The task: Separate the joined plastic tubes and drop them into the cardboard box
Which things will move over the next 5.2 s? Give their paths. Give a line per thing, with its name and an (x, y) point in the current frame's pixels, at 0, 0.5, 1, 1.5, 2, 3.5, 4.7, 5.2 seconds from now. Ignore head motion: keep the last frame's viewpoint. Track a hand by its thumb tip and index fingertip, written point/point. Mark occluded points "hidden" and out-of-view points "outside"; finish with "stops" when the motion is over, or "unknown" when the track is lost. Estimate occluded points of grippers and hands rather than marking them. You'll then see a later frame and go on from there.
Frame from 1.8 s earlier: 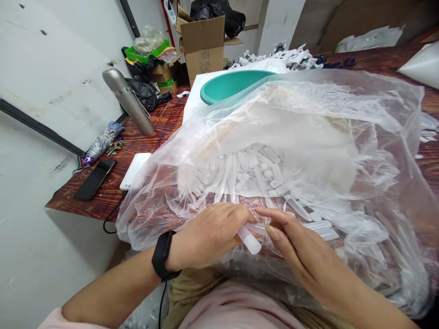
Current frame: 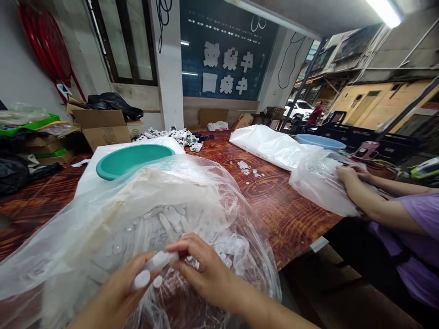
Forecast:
bunch of translucent plastic tubes: (154, 267) (146, 310) outside outside (156, 226) outside (163, 232) (143, 244)
right hand: (176, 262)/(168, 250) (164, 296)/(156, 276) (165, 321)/(148, 295) outside/(134, 327) (159, 293)/(147, 291) (168, 303)/(156, 278) (171, 237)/(167, 227) (175, 235)/(168, 235)

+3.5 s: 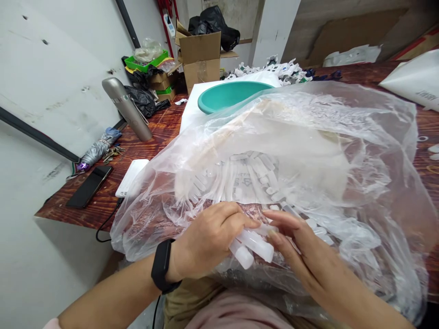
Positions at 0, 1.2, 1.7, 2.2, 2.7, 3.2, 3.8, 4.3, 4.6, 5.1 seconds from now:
bunch of translucent plastic tubes: (251, 246) (253, 176) (241, 178) (224, 180) (216, 214) (217, 219) (207, 228) (73, 287) hidden hidden
left hand: (243, 229)/(255, 224) (246, 177)/(251, 173) (241, 158)/(248, 159) (254, 186)/(249, 184) (247, 213)/(237, 204) (245, 220)/(241, 215) (231, 227)/(232, 222) (104, 260)/(91, 265) (109, 266)/(92, 271) (193, 188)/(200, 185)
right hand: (273, 235)/(262, 209) (264, 183)/(258, 173) (264, 184)/(254, 181) (280, 199)/(276, 187) (265, 229)/(267, 212) (266, 230)/(257, 206) (241, 221)/(225, 222) (238, 230)/(228, 222) (241, 210)/(234, 204) (243, 204)/(237, 199)

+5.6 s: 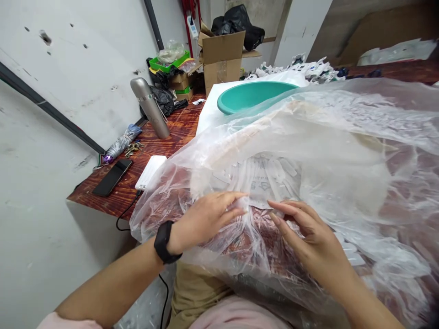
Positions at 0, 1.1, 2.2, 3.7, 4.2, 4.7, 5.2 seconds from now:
bunch of translucent plastic tubes: (241, 203) (269, 243) (276, 174) (261, 241) (259, 243) (253, 222) (264, 158)
left hand: (242, 207)/(250, 195) (267, 248)/(265, 239) (285, 167)/(267, 163) (269, 239)/(263, 234) (265, 241)/(260, 237) (258, 214)/(257, 212) (265, 152)/(272, 149)
right hand: (275, 217)/(268, 203) (273, 243)/(263, 220) (279, 186)/(270, 185) (295, 246)/(285, 229) (289, 254)/(277, 230) (284, 238)/(271, 219) (272, 211)/(261, 203)

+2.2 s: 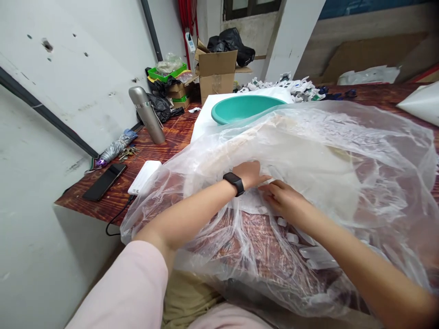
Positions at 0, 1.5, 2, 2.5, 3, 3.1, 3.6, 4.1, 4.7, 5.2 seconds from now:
bunch of translucent plastic tubes: (265, 181) (247, 244) (246, 246) (241, 225) (254, 165) (254, 165) (253, 168) (252, 170) (240, 218) (241, 230)
left hand: (272, 174)/(256, 170) (254, 241)/(250, 237) (251, 244)/(247, 240) (245, 217)/(244, 216) (254, 160)/(261, 157) (254, 157)/(261, 154) (265, 155)/(266, 150) (257, 176)/(257, 171) (259, 212)/(247, 210) (259, 225)/(248, 219)
right hand: (266, 192)/(259, 191) (278, 248)/(269, 232) (273, 256)/(262, 233) (269, 241)/(258, 222) (260, 216)/(250, 208) (260, 217)/(250, 209) (259, 221)/(249, 215) (274, 226)/(264, 212) (271, 234)/(269, 222) (273, 246)/(266, 227)

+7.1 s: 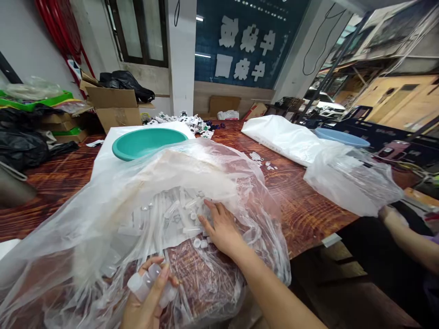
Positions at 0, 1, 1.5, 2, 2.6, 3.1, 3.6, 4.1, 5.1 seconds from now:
bunch of translucent plastic tubes: (150, 284) (121, 268) (166, 197) (176, 193) (160, 277) (165, 312) outside outside (164, 224)
left hand: (171, 268)/(159, 260) (149, 258)/(144, 256) (171, 198)/(168, 194) (182, 196)/(177, 193) (174, 255)/(180, 247) (176, 311)/(175, 298) outside/(180, 324) outside/(184, 328) (167, 231)/(160, 226)
right hand: (201, 217)/(206, 201) (212, 212)/(208, 201) (203, 225)/(197, 217) (214, 228)/(211, 218) (201, 253)/(189, 244) (195, 302)/(185, 278) (197, 314)/(185, 300) (199, 325)/(185, 304) (189, 240)/(175, 245)

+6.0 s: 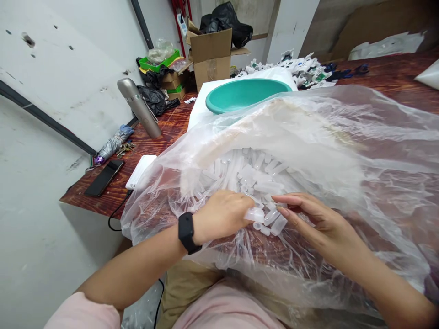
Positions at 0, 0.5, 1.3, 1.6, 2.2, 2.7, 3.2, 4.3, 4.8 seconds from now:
bunch of translucent plastic tubes: (253, 215) (244, 195) (240, 229) (236, 228) (232, 234) (233, 238) (222, 231) (230, 239) (228, 240)
small round plastic cap: hidden (289, 221) (289, 225) (265, 228) (266, 240) (267, 257) (280, 233) (269, 253) (264, 252)
left hand: (254, 217)/(253, 212) (272, 204)/(261, 209) (253, 218)/(250, 227) (246, 214)/(247, 237) (249, 228)/(246, 232) (248, 229)/(246, 244) (235, 215)/(231, 230) (249, 233)/(247, 232) (246, 235)/(244, 233)
right hand: (281, 211)/(271, 200) (289, 226)/(285, 212) (287, 231)/(283, 213) (264, 236)/(263, 231) (270, 243)/(262, 226) (272, 248)/(262, 222) (274, 232)/(267, 215) (269, 250)/(253, 226) (262, 255)/(252, 226)

